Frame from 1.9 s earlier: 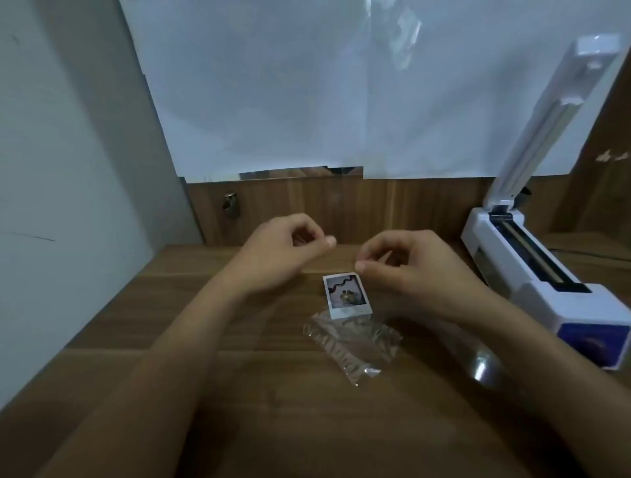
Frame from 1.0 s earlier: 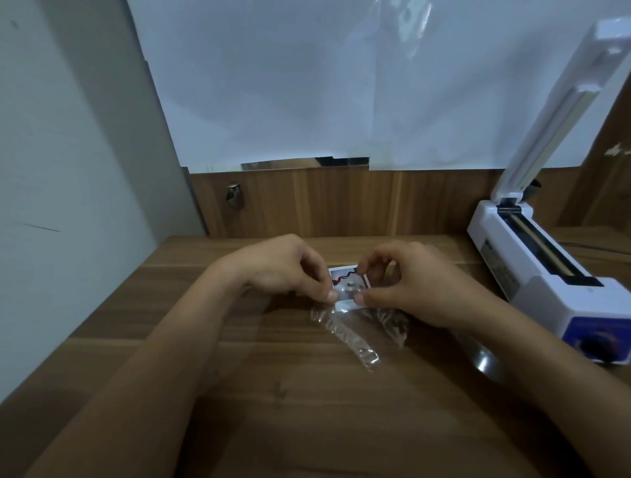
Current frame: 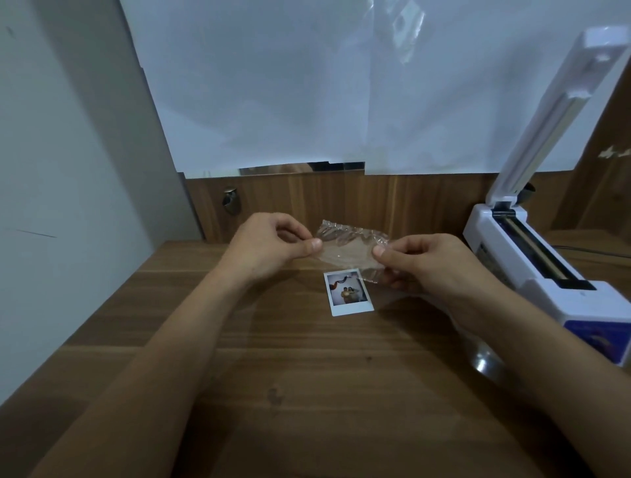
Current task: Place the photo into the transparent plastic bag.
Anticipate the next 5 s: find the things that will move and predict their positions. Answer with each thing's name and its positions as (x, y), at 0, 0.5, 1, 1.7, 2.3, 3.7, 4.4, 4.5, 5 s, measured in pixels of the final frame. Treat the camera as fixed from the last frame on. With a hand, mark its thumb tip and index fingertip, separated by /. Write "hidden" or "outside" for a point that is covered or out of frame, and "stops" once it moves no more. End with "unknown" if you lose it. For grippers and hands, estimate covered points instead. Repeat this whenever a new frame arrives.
white-bordered instant photo: (348, 292) (348, 292) (348, 292) (348, 292) (358, 301) (385, 235) (388, 242) stops
small transparent plastic bag: (350, 249) (359, 252) (355, 251) (332, 253) (322, 269) (337, 250) (340, 243) (338, 245) (331, 245)
left hand: (323, 241)/(313, 240) (360, 258)/(358, 253) (353, 250)/(352, 252) (327, 251)/(323, 253) (326, 261)/(322, 263) (336, 241)/(333, 244) (340, 228)/(338, 232) (340, 224)/(336, 229) (333, 221)/(337, 226)
right hand: (372, 250)/(375, 259) (367, 244)/(367, 260) (367, 257)/(362, 257) (347, 278)/(344, 246) (340, 321)/(343, 252) (372, 227)/(382, 223) (371, 239)/(369, 235) stops

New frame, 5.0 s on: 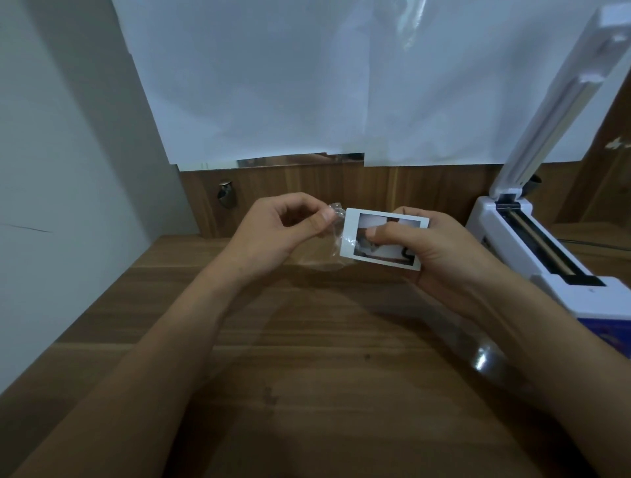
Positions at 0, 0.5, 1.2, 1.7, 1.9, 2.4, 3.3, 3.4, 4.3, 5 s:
white-bordered instant photo: (385, 239) (380, 249) (383, 232) (391, 221) (386, 227) (376, 246) (350, 242) (349, 244) (346, 260) (333, 254)
small transparent plastic bag: (327, 239) (326, 253) (325, 258) (331, 256) (324, 253) (330, 265) (338, 254) (338, 255) (345, 256) (335, 251)
left hand: (331, 215)/(335, 220) (333, 221)/(339, 226) (335, 233)/(337, 228) (330, 231)/(339, 229) (328, 228)/(336, 224) (343, 238)/(346, 238) (346, 224)/(345, 227) (344, 224)/(345, 228) (346, 216)/(351, 221) (335, 208)/(340, 217)
right hand: (368, 237)/(370, 234) (364, 250)/(372, 243) (372, 232)/(368, 227) (380, 220)/(377, 214) (375, 227)/(373, 225) (366, 242)/(358, 244) (383, 217)/(382, 217) (381, 217)/(380, 218) (361, 234)/(360, 221) (369, 216)/(368, 239)

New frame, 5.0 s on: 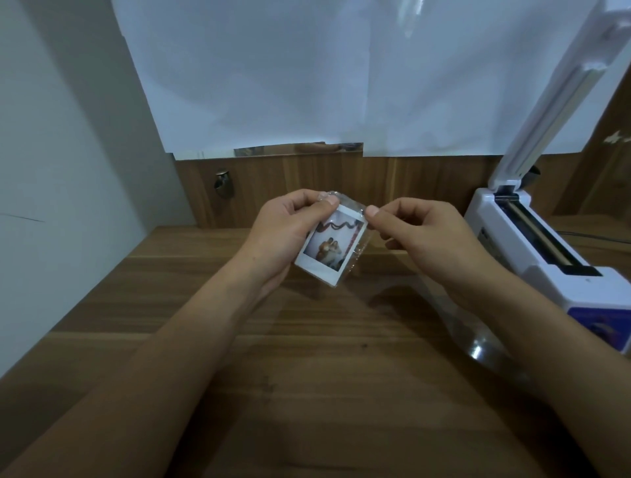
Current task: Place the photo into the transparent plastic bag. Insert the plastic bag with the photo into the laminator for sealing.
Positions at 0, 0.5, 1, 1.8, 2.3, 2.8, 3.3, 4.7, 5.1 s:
white-bordered instant photo: (331, 244) (339, 244) (341, 255) (339, 265) (373, 221) (436, 210) (499, 218) (493, 231) (496, 229)
small transparent plastic bag: (333, 241) (341, 240) (344, 251) (344, 263) (374, 218) (438, 207) (502, 217) (497, 231) (500, 229)
left hand: (334, 197)/(338, 207) (335, 200)/(340, 211) (344, 208)/(347, 218) (353, 206)/(356, 230) (356, 221)/(364, 223) (417, 210)/(415, 204) (479, 219)/(477, 215) (483, 234)/(477, 231) (485, 231)/(479, 228)
right hand: (367, 206)/(366, 229) (391, 190)/(371, 218) (372, 197)/(367, 219) (361, 237)/(356, 245) (400, 190)/(398, 200) (483, 183)/(480, 190) (554, 197)/(551, 204) (542, 224)/(543, 219) (558, 195)/(556, 193)

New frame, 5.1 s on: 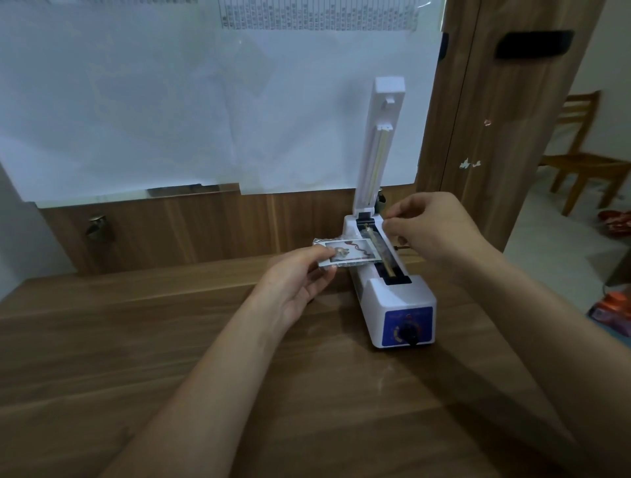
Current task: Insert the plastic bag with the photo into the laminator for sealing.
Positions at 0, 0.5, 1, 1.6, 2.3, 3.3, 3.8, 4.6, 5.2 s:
white heat sealer's hinged arm: (378, 148) (378, 148) (376, 144) (393, 176) (390, 219) (385, 246) stops
right hand: (386, 221)/(384, 219) (368, 176)/(367, 160) (376, 156)/(392, 75) (410, 86)/(396, 141) (384, 156)/(391, 197) (365, 220)/(378, 216) (369, 230)/(381, 212) (371, 233)/(381, 212) (372, 235)/(379, 213)

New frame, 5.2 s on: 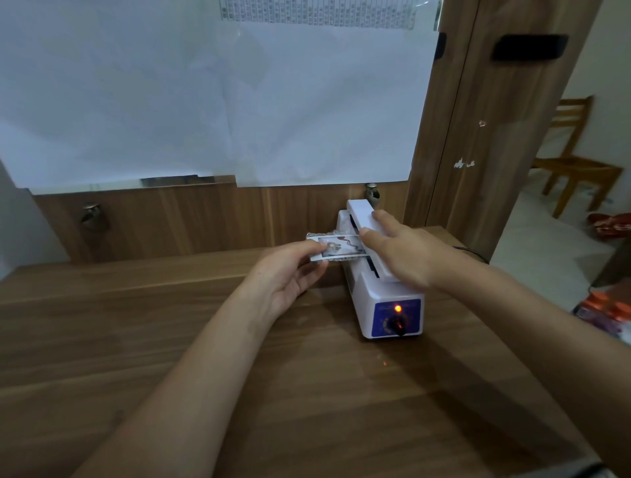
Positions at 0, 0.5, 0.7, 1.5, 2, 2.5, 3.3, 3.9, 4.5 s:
white-bordered instant photo: (337, 246) (339, 246) (339, 248) (339, 247) (339, 246) (341, 244) (341, 238) (341, 235) (338, 226)
small transparent plastic bag: (338, 246) (340, 246) (340, 248) (341, 247) (341, 246) (342, 243) (342, 236) (342, 233) (339, 223)
white heat sealer's hinged arm: (376, 239) (375, 239) (375, 240) (380, 169) (374, 144) stops
left hand: (330, 249)/(328, 246) (331, 249)/(329, 247) (331, 250)/(328, 247) (329, 251)/(328, 248) (330, 249)/(329, 247) (327, 243)/(328, 241) (329, 236)/(331, 232) (332, 230)/(335, 227) (333, 224)/(335, 218)
right hand: (365, 230)/(372, 208) (366, 228)/(374, 209) (362, 224)/(375, 205) (423, 118)/(374, 174) (427, 121)/(386, 169) (354, 227)/(344, 204) (351, 218)/(343, 219) (357, 215)/(353, 219) (356, 197)/(349, 203)

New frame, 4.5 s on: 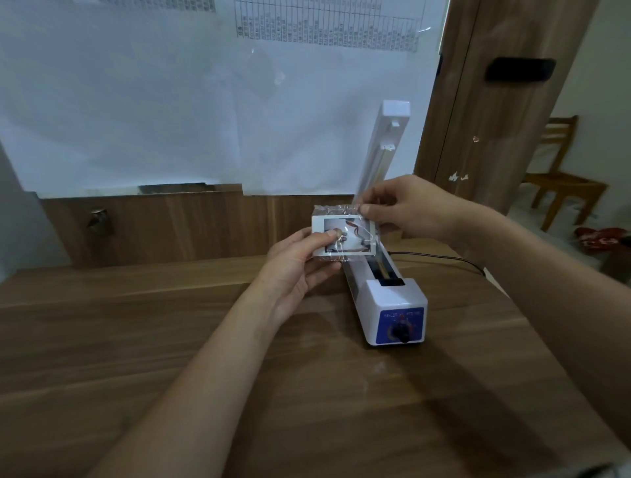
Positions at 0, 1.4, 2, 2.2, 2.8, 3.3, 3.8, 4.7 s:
white-bordered instant photo: (343, 236) (338, 230) (351, 231) (350, 239) (353, 258) stops
small transparent plastic bag: (344, 233) (336, 229) (350, 229) (349, 237) (354, 257) (357, 257) (358, 258) (351, 259)
white heat sealer's hinged arm: (381, 158) (381, 158) (381, 158) (381, 158) (381, 158) (382, 162) (389, 222) (381, 251)
left hand: (339, 233)/(341, 228) (347, 237)/(349, 229) (343, 235)/(350, 232) (344, 247)/(347, 242) (348, 265)/(346, 260) stops
right hand: (361, 208)/(354, 213) (357, 215)/(359, 223) (370, 214)/(362, 227) (372, 221)/(369, 230) (402, 166)/(414, 144) (390, 142)/(398, 97) (391, 144)/(387, 199) (368, 221)/(359, 236)

